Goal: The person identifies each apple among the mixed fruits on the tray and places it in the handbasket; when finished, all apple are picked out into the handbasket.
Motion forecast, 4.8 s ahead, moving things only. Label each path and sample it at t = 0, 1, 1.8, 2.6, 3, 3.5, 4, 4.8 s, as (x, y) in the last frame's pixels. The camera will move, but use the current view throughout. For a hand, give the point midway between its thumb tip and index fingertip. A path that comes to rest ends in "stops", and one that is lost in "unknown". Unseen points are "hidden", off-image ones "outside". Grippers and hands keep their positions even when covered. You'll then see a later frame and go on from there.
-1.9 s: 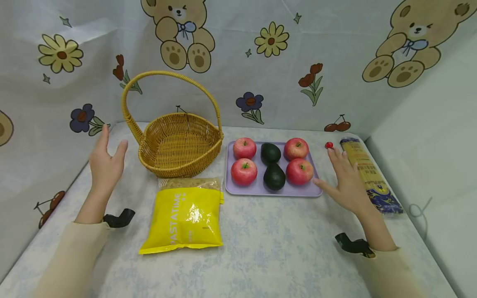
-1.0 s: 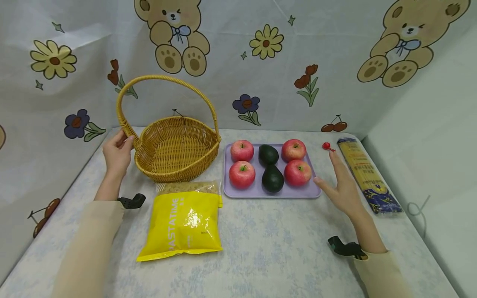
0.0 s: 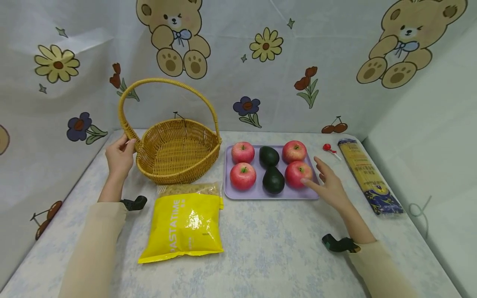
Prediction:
red apple: (298, 175) (299, 174) (299, 161) (220, 139) (192, 140) (184, 147) (182, 154) (179, 156)
right hand: (313, 167) (305, 171) (304, 157) (224, 136) (194, 139) (186, 146) (184, 150) (182, 154)

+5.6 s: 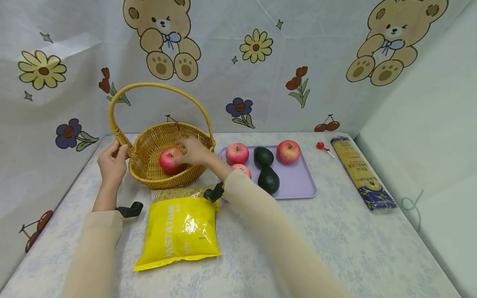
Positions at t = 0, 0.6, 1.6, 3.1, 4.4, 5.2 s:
red apple: (288, 152) (288, 152) (288, 152) (288, 152) (287, 152) (253, 140)
right hand: (176, 152) (215, 144) (303, 126) (298, 142) (294, 147) (259, 136)

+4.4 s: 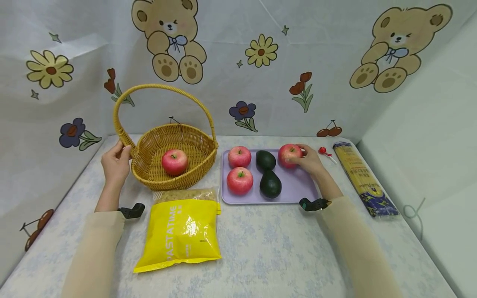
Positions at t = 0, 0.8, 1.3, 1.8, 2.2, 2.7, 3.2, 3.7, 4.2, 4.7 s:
red apple: (290, 156) (258, 143) (202, 145) (190, 146) (190, 147) (184, 155) stops
right hand: (297, 151) (263, 139) (205, 141) (193, 143) (192, 145) (186, 153) (183, 159) (185, 157) stops

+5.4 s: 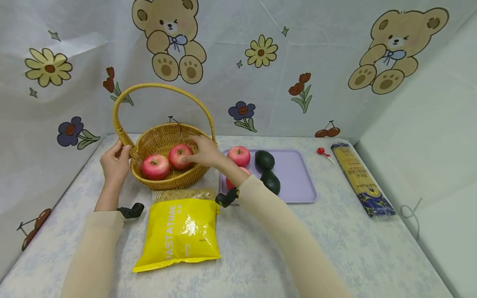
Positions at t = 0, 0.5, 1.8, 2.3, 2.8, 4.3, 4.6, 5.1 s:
right hand: (186, 148) (212, 150) (251, 163) (247, 167) (246, 169) (242, 180) stops

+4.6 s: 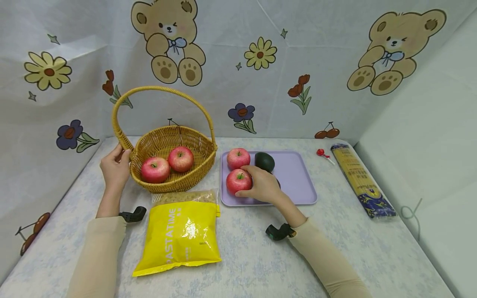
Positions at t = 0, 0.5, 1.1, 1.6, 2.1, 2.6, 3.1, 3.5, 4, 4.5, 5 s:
red apple: (239, 182) (240, 181) (240, 170) (216, 153) (188, 151) (180, 158) (178, 163) stops
right hand: (242, 182) (242, 181) (242, 168) (217, 151) (190, 149) (182, 156) (180, 162) (181, 163) (181, 164) (182, 163) (182, 160)

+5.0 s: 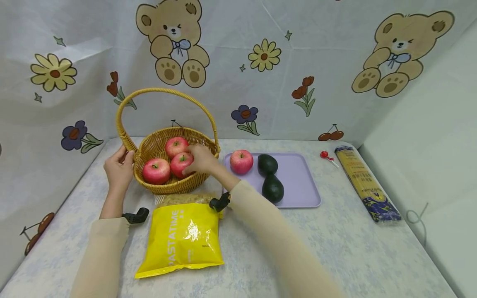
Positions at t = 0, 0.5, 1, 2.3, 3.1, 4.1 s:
right hand: (186, 161) (194, 157) (228, 139) (246, 148) (244, 153) (242, 159)

